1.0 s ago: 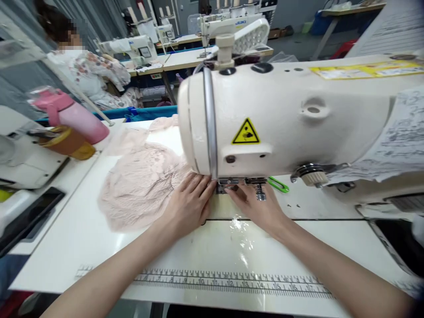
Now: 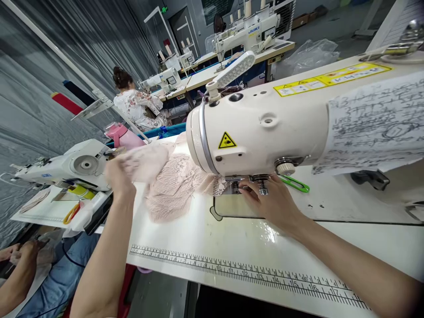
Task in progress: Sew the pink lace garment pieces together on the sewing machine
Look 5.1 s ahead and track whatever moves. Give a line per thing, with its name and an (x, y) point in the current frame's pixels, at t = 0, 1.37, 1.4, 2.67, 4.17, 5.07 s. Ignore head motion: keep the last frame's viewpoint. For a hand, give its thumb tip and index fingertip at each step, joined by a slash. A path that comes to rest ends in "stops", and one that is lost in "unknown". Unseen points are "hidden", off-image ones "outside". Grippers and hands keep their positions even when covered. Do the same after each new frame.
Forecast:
pink lace garment piece: (143, 163) (225, 228) (225, 228) (224, 224) (224, 201) (222, 199)
left hand: (121, 155)/(132, 156) (236, 207)/(239, 191) (236, 207)/(239, 191) (235, 204)/(238, 189) (230, 215)/(230, 222) (225, 216)/(231, 211)

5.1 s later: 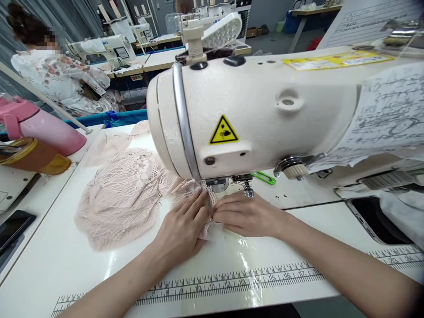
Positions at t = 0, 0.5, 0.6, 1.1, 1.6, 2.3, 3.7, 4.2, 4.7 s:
pink lace garment piece: (197, 203) (199, 201) (199, 201) (199, 199) (197, 197) (193, 193) (191, 191) (189, 189) (187, 187)
left hand: (202, 223)/(208, 215) (205, 220)/(208, 210) (205, 220)/(208, 208) (206, 215)/(211, 203) (195, 213)/(210, 196) (197, 208)/(208, 189) (203, 208)/(212, 191) (195, 206)/(207, 192) (197, 209)/(207, 189)
right hand: (219, 218)/(217, 220) (221, 215)/(218, 218) (222, 212)/(219, 215) (225, 202)/(223, 205) (220, 207)/(212, 212) (219, 198)/(212, 204) unknown

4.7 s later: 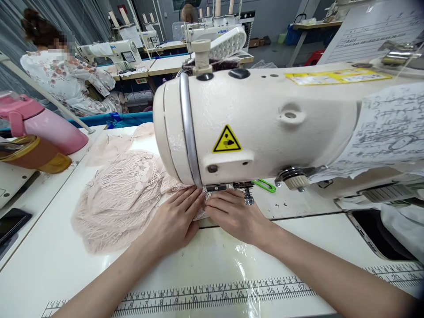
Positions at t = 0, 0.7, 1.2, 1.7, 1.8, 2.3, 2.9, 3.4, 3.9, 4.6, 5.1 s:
left hand: (196, 215)/(207, 195) (203, 215)/(207, 193) (205, 215)/(211, 194) (203, 213)/(214, 202) (202, 212)/(212, 204) (198, 212)/(206, 203) (197, 213)/(210, 198) (198, 213)/(209, 196) (202, 211)/(207, 193) (204, 209)/(210, 193) (199, 211)/(206, 197)
right hand: (216, 206)/(211, 212) (220, 201)/(219, 207) (226, 194)/(216, 201) (230, 194)/(219, 199) (230, 196)/(219, 199) (215, 204)/(210, 204) (219, 208)/(208, 214) (218, 208)/(208, 213) (222, 202)/(214, 211) (226, 196)/(213, 202) (215, 211)/(210, 204)

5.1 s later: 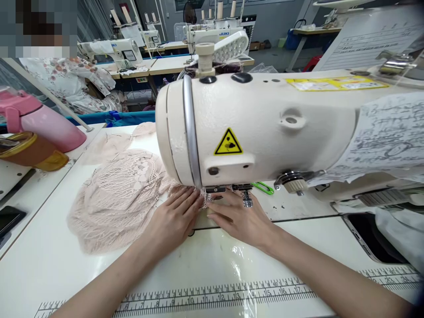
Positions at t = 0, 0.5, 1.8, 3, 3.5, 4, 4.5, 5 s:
pink lace garment piece: (185, 189) (185, 188) (183, 188) (180, 185) (181, 179) (187, 186) stops
pink lace garment piece: (115, 201) (115, 201) (115, 201) (115, 201) (115, 201) (114, 176) (204, 252) (196, 238)
left hand: (197, 212)/(205, 198) (195, 207)/(202, 194) (200, 208)/(204, 193) (195, 192)/(195, 192) (164, 160)/(169, 154) (101, 176)/(109, 201) (212, 248)/(215, 227) (206, 223)/(214, 202)
right hand: (213, 213)/(208, 205) (211, 211)/(207, 200) (212, 207)/(208, 194) (217, 198)/(218, 190) (221, 195)/(220, 187) (220, 195)/(221, 188) (230, 205)/(216, 211) (228, 202)/(222, 211)

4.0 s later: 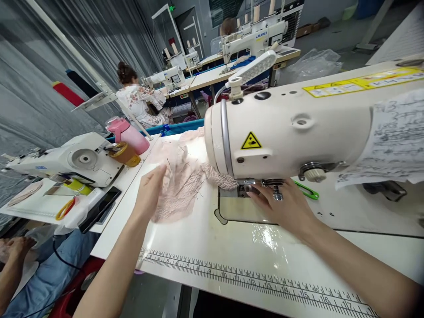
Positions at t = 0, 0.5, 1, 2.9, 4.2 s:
pink lace garment piece: (171, 170) (237, 240) (230, 227) (220, 207) (230, 203)
left hand: (166, 168)/(169, 185) (244, 235)/(247, 218) (239, 214)/(247, 198) (227, 264)/(228, 233) (225, 210)/(245, 196)
right hand: (253, 191)/(254, 186) (262, 201)/(249, 205) (261, 199)/(255, 207) (261, 202)/(247, 200) (255, 203)/(250, 210)

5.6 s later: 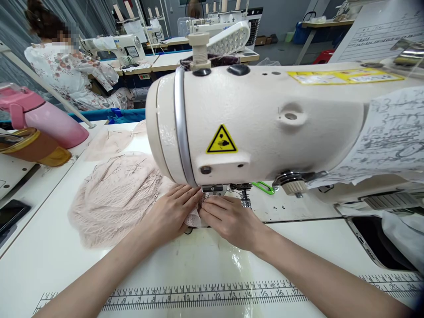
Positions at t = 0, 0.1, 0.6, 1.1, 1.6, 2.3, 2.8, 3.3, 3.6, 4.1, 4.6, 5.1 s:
pink lace garment piece: (185, 200) (185, 200) (185, 198) (186, 202) (187, 203) (184, 205) (169, 222) stops
left hand: (183, 213)/(205, 193) (183, 212)/(205, 193) (184, 214)/(205, 193) (192, 216)/(206, 199) (192, 214)/(207, 199) (205, 233)/(204, 205) (192, 190)/(196, 178) (175, 186)/(182, 185) (182, 191)/(189, 188) (169, 241)/(169, 247) outside outside/(186, 298)
right hand: (208, 212)/(202, 216) (209, 212)/(202, 215) (211, 210)/(203, 213) (210, 214)/(206, 219) (212, 216)/(206, 219) (222, 220)/(207, 218) (231, 190)/(223, 192) (228, 191)/(223, 194) (228, 191)/(222, 191) (230, 190)/(221, 191) (203, 234)/(193, 225) outside

